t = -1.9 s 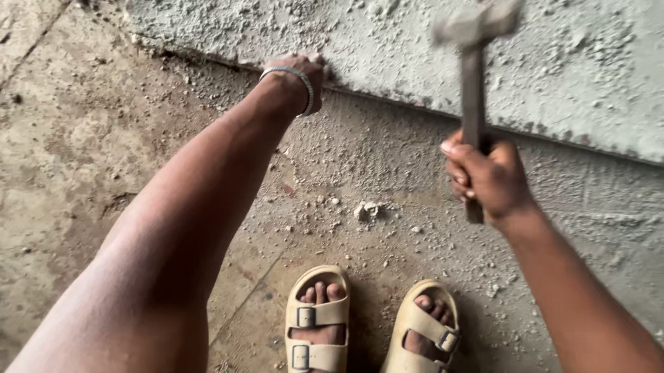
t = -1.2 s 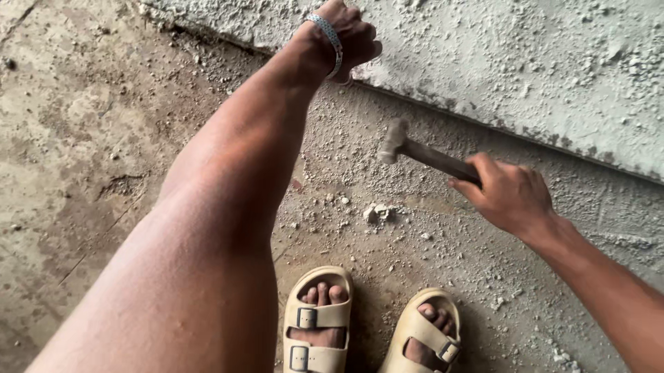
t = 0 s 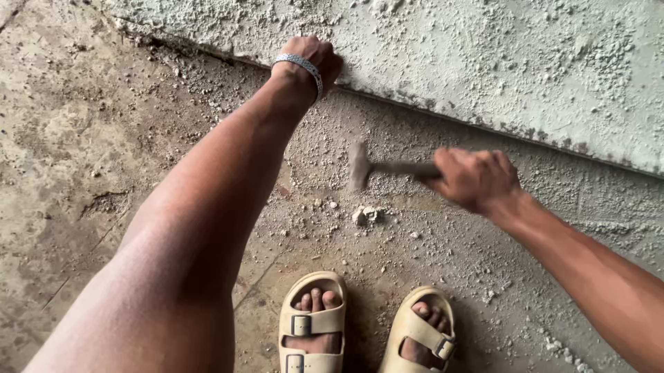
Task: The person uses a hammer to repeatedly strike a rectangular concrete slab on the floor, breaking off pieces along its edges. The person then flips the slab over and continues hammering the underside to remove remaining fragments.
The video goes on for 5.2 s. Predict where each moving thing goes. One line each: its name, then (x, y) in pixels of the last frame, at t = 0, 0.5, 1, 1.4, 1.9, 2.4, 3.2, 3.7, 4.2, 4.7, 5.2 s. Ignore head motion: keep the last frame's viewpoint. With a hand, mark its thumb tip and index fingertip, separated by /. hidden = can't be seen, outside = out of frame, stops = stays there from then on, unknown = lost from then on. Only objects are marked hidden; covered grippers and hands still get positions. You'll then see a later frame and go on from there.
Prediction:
small sledge hammer: (405, 169) (415, 158) (410, 134) (426, 148) (420, 154) (421, 151) (450, 165) (441, 113) (426, 146) (458, 108) (419, 154)
left hand: (320, 82)/(314, 73) (320, 73)/(306, 71) (314, 72)/(327, 46) (263, 66)/(260, 49) (157, 47)/(202, 57) (152, 24)/(173, 46) (179, 38)/(188, 49) (201, 63)/(210, 67) (225, 44)/(212, 41) (347, 121)/(355, 73) (335, 120)/(349, 73)
right hand: (424, 170)/(452, 170) (427, 182)/(443, 181) (412, 142)/(418, 167) (423, 158)/(427, 182) (421, 159)/(423, 187) (423, 160)/(427, 187) (445, 184)/(451, 204) (423, 149)/(426, 161) (420, 166)/(431, 184) (435, 144)/(438, 167) (405, 178)/(416, 192)

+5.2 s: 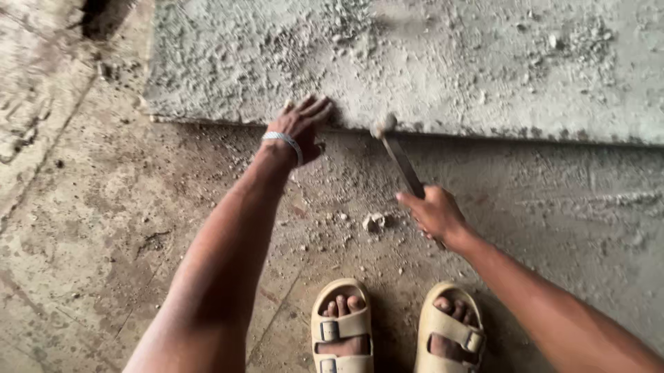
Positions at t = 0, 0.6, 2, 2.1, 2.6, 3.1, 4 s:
small sledge hammer: (407, 171) (413, 172) (481, 63) (488, 52) (480, 138) (483, 125) (519, 139)
left hand: (323, 147)/(330, 101) (317, 139)/(333, 101) (316, 141)/(325, 104) (314, 138)/(327, 104) (314, 136)/(325, 102) (319, 138)/(328, 102) (355, 146)/(353, 99)

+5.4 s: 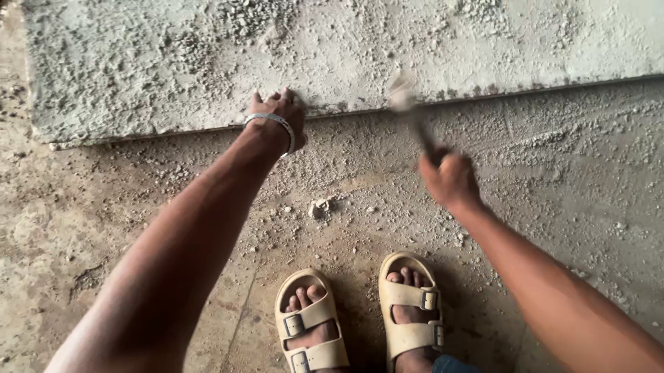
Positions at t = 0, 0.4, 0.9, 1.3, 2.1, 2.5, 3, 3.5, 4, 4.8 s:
small sledge hammer: (421, 133) (431, 123) (410, 174) (563, 81) (575, 86) (476, 152) (489, 122) (608, 77) (529, 129) (519, 144)
left hand: (300, 129)/(292, 92) (302, 127)/(288, 119) (302, 127)/(288, 100) (294, 125)/(282, 101) (297, 133)/(283, 96) (294, 131)/(281, 85) (293, 125)/(277, 90) (289, 122)/(273, 108) (289, 123)/(274, 100) (284, 124)/(273, 101)
right hand: (423, 155)/(432, 175) (426, 164)/(436, 176) (411, 205)/(423, 214) (477, 116)/(479, 137) (505, 115)/(506, 135) (463, 180)/(472, 190) (485, 145)/(488, 160) (542, 123)/(547, 130) (507, 155)/(513, 164) (499, 169)/(503, 183)

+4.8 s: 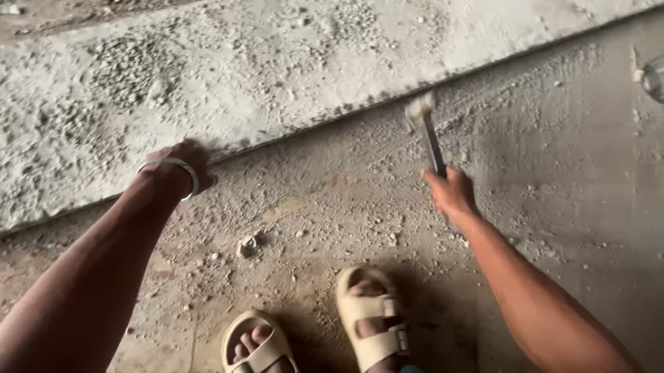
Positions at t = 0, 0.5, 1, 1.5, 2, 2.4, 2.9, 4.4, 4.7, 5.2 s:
small sledge hammer: (433, 147) (425, 136) (471, 75) (426, 131) (501, 63) (434, 126) (516, 54) (408, 73) (341, 147) (374, 91)
left hand: (212, 181)/(198, 161) (215, 178)/(196, 171) (220, 174)/(202, 162) (224, 166)/(205, 145) (228, 165)/(211, 153) (228, 168)/(207, 154) (228, 164)/(210, 155) (222, 168)/(201, 133) (217, 162)/(200, 126) (214, 163)/(201, 134)
right hand: (423, 173)/(431, 185) (415, 163)/(420, 177) (451, 117)/(459, 131) (415, 158)/(426, 172) (463, 104)/(459, 122) (425, 151)/(428, 167) (474, 100)/(464, 126) (387, 134)/(388, 142) (346, 162)/(350, 176) (353, 141)/(353, 153)

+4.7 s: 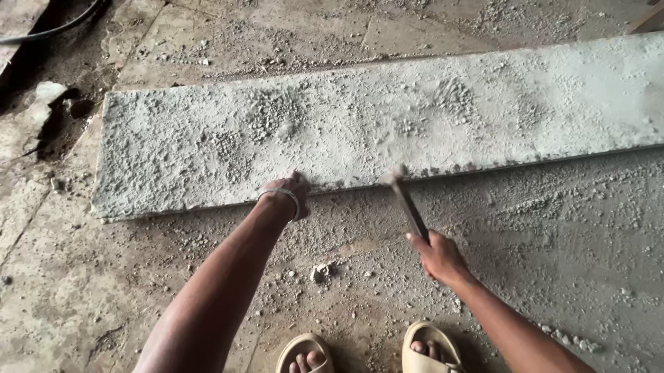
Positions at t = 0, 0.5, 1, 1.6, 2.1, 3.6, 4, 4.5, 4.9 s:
small sledge hammer: (413, 212) (452, 169) (405, 216) (393, 220) (402, 184) (396, 220) (418, 229) (416, 250) (547, 274)
left hand: (303, 206)/(296, 176) (300, 207)/(295, 182) (297, 204)/(293, 178) (293, 215)/(302, 192) (292, 212)/(299, 187) (295, 201)/(305, 183) (289, 205)/(304, 185) (301, 210)/(302, 196) (257, 203)/(261, 214)
right hand: (415, 226)/(416, 240) (428, 207)/(425, 219) (405, 241)/(410, 257) (397, 245)/(411, 259) (398, 215)/(402, 226) (399, 249)/(413, 265) (415, 259)/(396, 257) (425, 280)/(430, 280) (530, 289)/(536, 292)

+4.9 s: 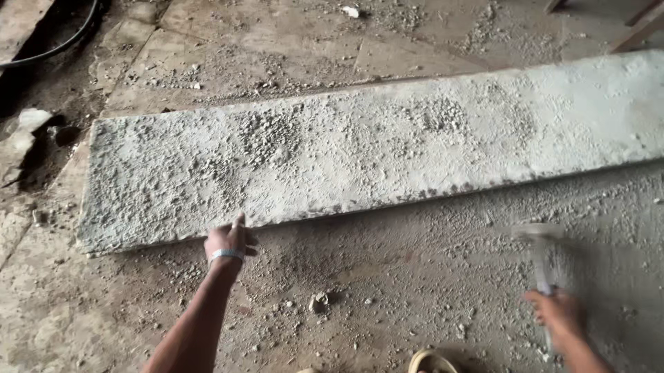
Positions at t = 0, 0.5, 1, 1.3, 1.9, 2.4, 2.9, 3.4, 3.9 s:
small sledge hammer: (543, 275) (546, 247) stops
long rectangular concrete slab: (373, 145) (373, 145) (373, 145) (374, 132) (345, 153) (341, 158) (344, 156) (345, 155) (347, 166)
left hand: (251, 213)/(256, 224) (278, 196)/(289, 213) (278, 186)/(284, 201) (275, 193)/(281, 203) (238, 201)/(245, 215) (234, 211)/(245, 219) (252, 200)/(265, 215) (267, 198)/(271, 219) (246, 192)/(249, 207)
right hand: (527, 291)/(534, 293) (486, 174)/(475, 182) (457, 156)/(457, 172) (498, 149)/(489, 166) (454, 191)/(449, 193) (460, 198)/(450, 210) (489, 199)/(479, 214) (506, 190)/(491, 199) (527, 207)/(510, 203)

